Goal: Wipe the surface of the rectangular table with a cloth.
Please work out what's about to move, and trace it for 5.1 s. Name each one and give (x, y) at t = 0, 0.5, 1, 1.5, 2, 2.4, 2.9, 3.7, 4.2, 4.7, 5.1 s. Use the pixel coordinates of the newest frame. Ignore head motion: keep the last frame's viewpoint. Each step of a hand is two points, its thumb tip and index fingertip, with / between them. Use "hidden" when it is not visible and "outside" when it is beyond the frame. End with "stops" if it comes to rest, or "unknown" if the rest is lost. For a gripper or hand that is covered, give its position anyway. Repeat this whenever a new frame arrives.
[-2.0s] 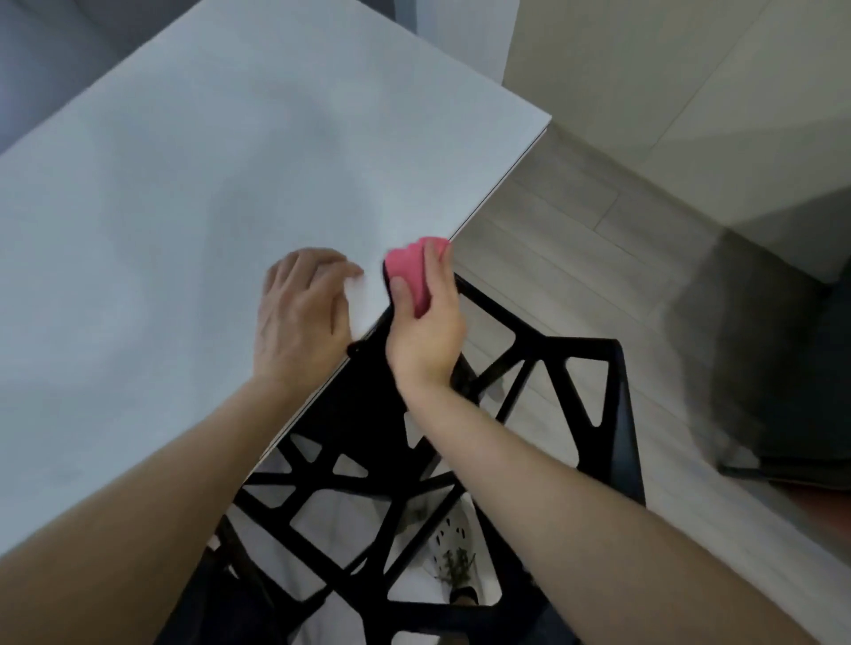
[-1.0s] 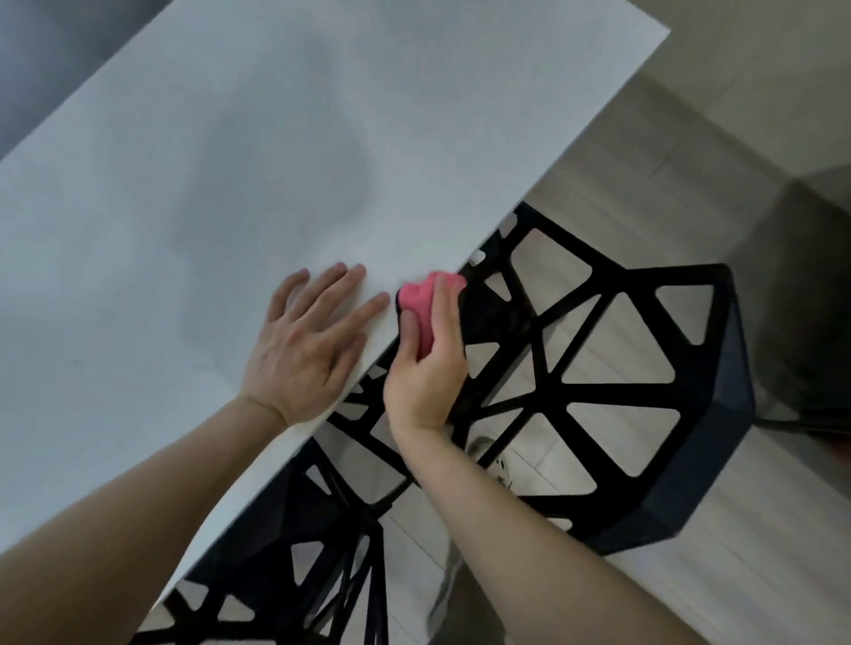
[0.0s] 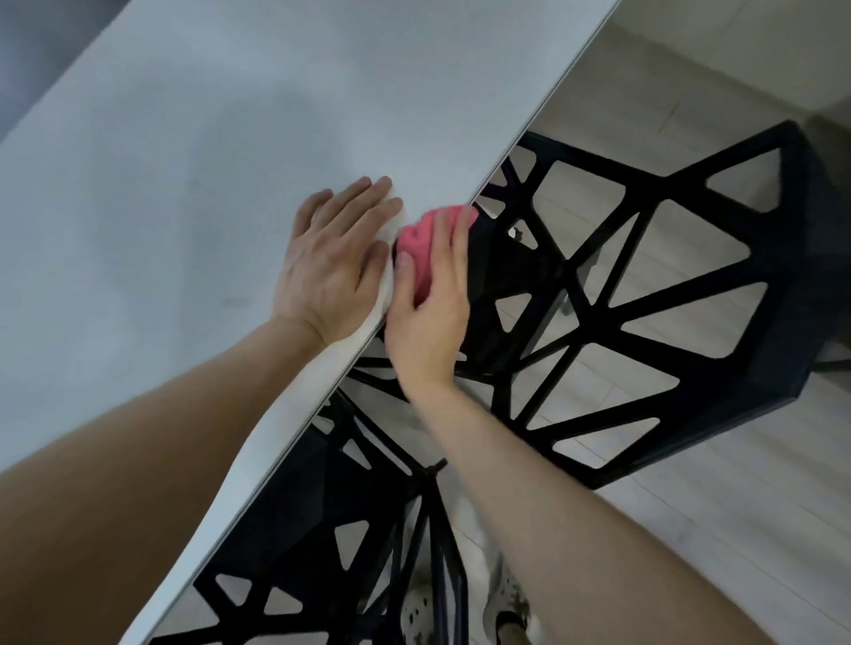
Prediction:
pink cloth with black trim: (427, 245) (395, 285) (349, 338) (327, 389) (294, 427) (201, 566) (155, 609) outside outside outside outside
left hand: (378, 236)/(394, 197) (329, 260)/(360, 245) (207, 483)/(238, 434) (208, 484)/(235, 434) (203, 483)/(233, 435) (178, 485)/(222, 432) (118, 574)/(170, 539) outside/(85, 623) outside/(82, 625) outside/(83, 631) outside/(72, 638)
right hand: (408, 251)/(448, 209) (372, 291)/(423, 238) (326, 355)/(366, 301) (297, 391)/(359, 357) (277, 433)/(340, 395) (176, 582)/(237, 535) (139, 625)/(195, 581) outside/(151, 642) outside outside outside

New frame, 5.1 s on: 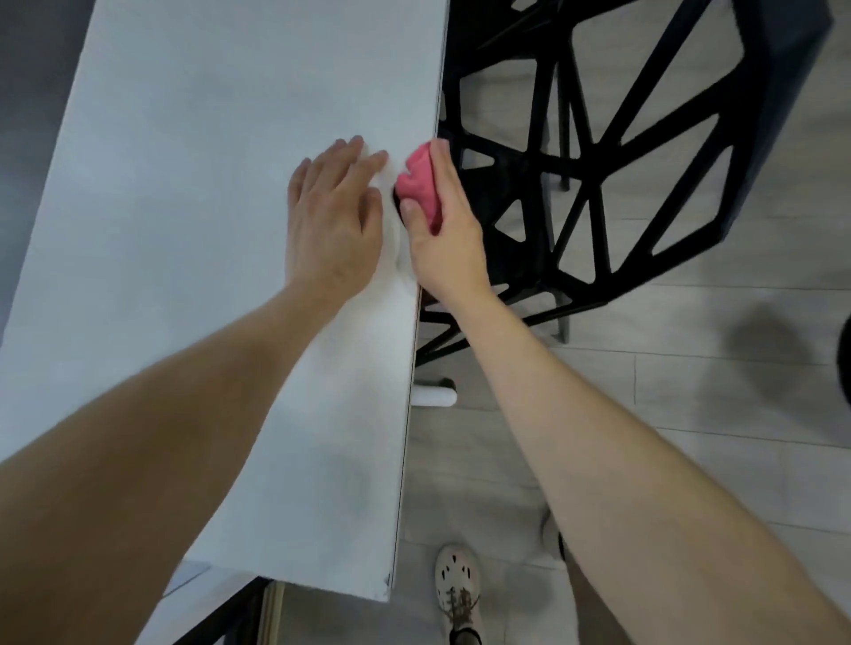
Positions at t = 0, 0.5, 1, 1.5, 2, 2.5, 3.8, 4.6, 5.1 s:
pink cloth with black trim: (419, 186) (404, 327) (393, 510) (447, 637) outside outside (133, 639) (90, 526) (61, 522)
left hand: (365, 186)/(379, 153) (316, 428)/(336, 396) (318, 429)/(342, 391) (334, 450)/(360, 408) outside outside outside/(121, 618) (97, 541)/(83, 538) (73, 530)/(42, 539)
right hand: (407, 198)/(442, 132) (389, 343)/(425, 276) (371, 519)/(410, 446) outside/(413, 631) outside outside (105, 468)/(79, 463) (103, 468)/(42, 461) (95, 472)/(43, 461)

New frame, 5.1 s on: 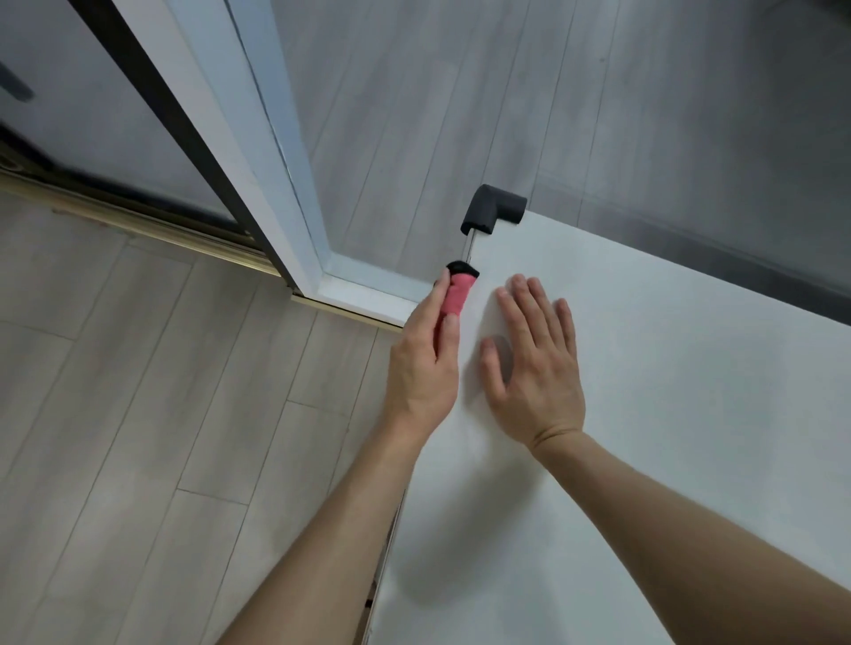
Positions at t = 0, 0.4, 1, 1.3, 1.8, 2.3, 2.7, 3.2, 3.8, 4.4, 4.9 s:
pink cloth with black trim: (455, 298) (454, 309) (459, 259) (455, 284) (468, 249) (456, 292) (399, 474) (379, 549) (363, 619) (380, 560) (308, 617)
left hand: (448, 313)/(441, 273) (449, 319)/(449, 283) (451, 264)/(458, 253) (443, 288)/(453, 268) (454, 267)/(456, 243) (447, 308)/(449, 282) (400, 493)/(395, 452) (383, 567)/(378, 520) (365, 628)/(366, 579) (375, 573)/(380, 527) outside/(313, 545)
right hand: (495, 338)/(513, 284) (495, 336)/(512, 282) (496, 335)/(513, 282) (494, 335)/(513, 282) (493, 335)/(512, 281) (494, 333)/(513, 281) (497, 340)/(508, 300) (457, 461)/(488, 404) (471, 462)/(485, 402) stops

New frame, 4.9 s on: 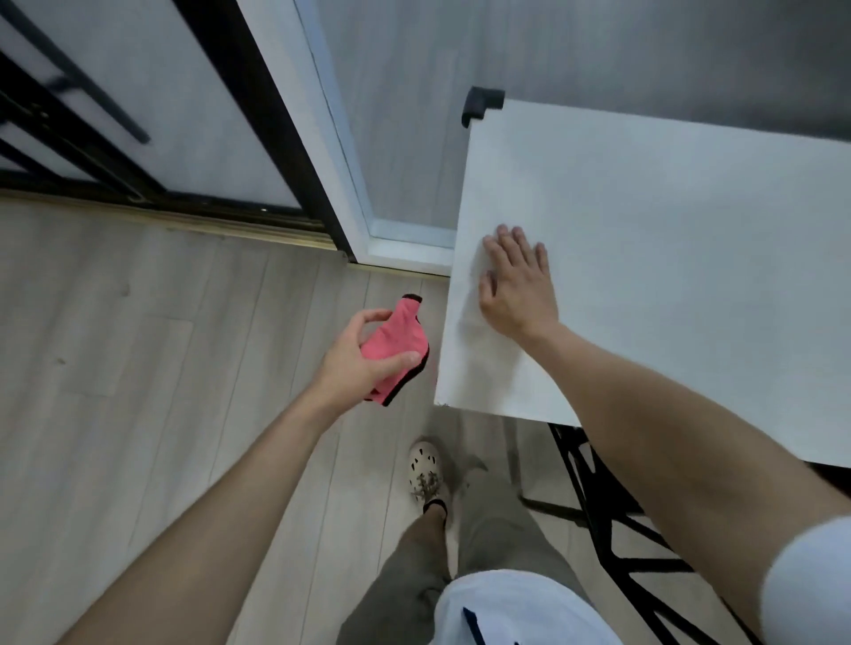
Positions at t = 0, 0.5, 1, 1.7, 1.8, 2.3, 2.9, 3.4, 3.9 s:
pink cloth with black trim: (396, 350) (445, 244) (517, 169) (561, 174) (564, 172) (545, 147) (567, 111) (607, 120) (643, 119)
left hand: (418, 356)/(393, 317) (427, 225)/(447, 229) (466, 139)/(471, 145) (523, 159)/(533, 155) (530, 157)/(537, 151) (543, 109)/(522, 129) (477, 239)/(523, 161) (480, 239)/(525, 154) (484, 236)/(531, 151)
right hand: (491, 276)/(493, 238) (472, 254)/(488, 192) (552, 146)/(545, 132) (591, 178)/(591, 176) (578, 186)/(587, 178) (556, 153)/(553, 133) (571, 126)/(552, 116) (599, 135)/(589, 130) (627, 133)/(619, 128)

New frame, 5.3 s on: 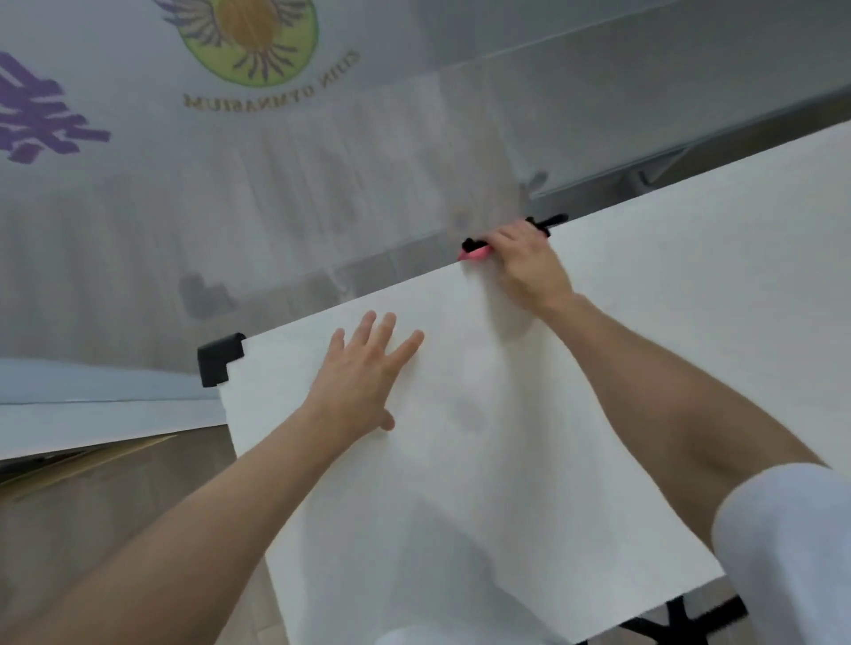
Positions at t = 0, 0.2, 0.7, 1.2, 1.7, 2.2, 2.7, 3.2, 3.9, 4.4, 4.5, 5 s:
pink cloth with black trim: (500, 242) (560, 218) (611, 202) (622, 199) (657, 186) (604, 204) (305, 314) (478, 247) (441, 547) outside outside outside
left hand: (395, 424)/(420, 324) (433, 393)/(479, 286) (428, 385)/(483, 285) (433, 388)/(486, 281) (432, 388)/(487, 281) (431, 389)/(480, 289) (338, 467)/(339, 401) (319, 464)/(336, 403) (289, 643)/(289, 586) outside outside outside
right hand: (502, 255)/(486, 244) (533, 233)/(539, 236) (578, 216)/(583, 219) (596, 212)/(597, 213) (632, 207)/(638, 199) (591, 221)/(583, 212) (297, 329)/(276, 320) (483, 269)/(463, 256) (461, 554)/(416, 536) outside outside outside

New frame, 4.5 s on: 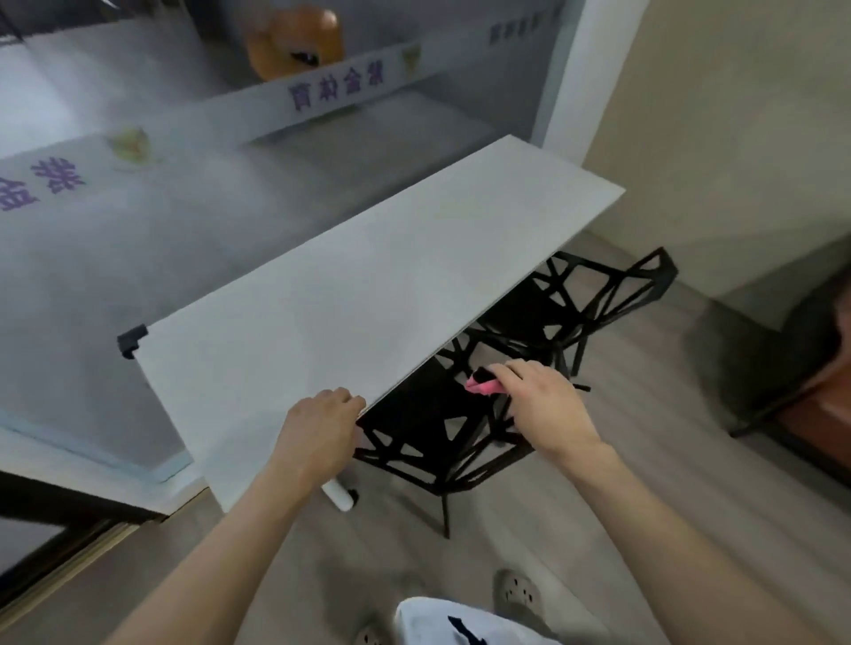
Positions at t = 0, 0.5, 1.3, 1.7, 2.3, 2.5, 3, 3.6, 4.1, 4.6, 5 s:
pink cloth with black trim: (491, 382) (705, 339) (718, 187) (651, 147) (548, 146) (521, 138) (488, 147) (492, 148) (489, 147) (479, 151) (456, 162)
left hand: (360, 421)/(360, 407) (599, 344)/(592, 332) (646, 202)/(640, 201) (604, 186)/(591, 183) (547, 189)/(516, 177) (531, 179)/(490, 162) (523, 183)/(485, 167) stops
right hand: (525, 397)/(490, 369) (735, 353)/(697, 333) (744, 192)/(713, 185) (659, 142)/(643, 152) (552, 141)/(544, 145) (525, 133)/(517, 137) (500, 142)/(489, 145) (503, 144)/(490, 145) (501, 143)/(489, 144) (493, 146)/(476, 146) (470, 159)/(457, 162)

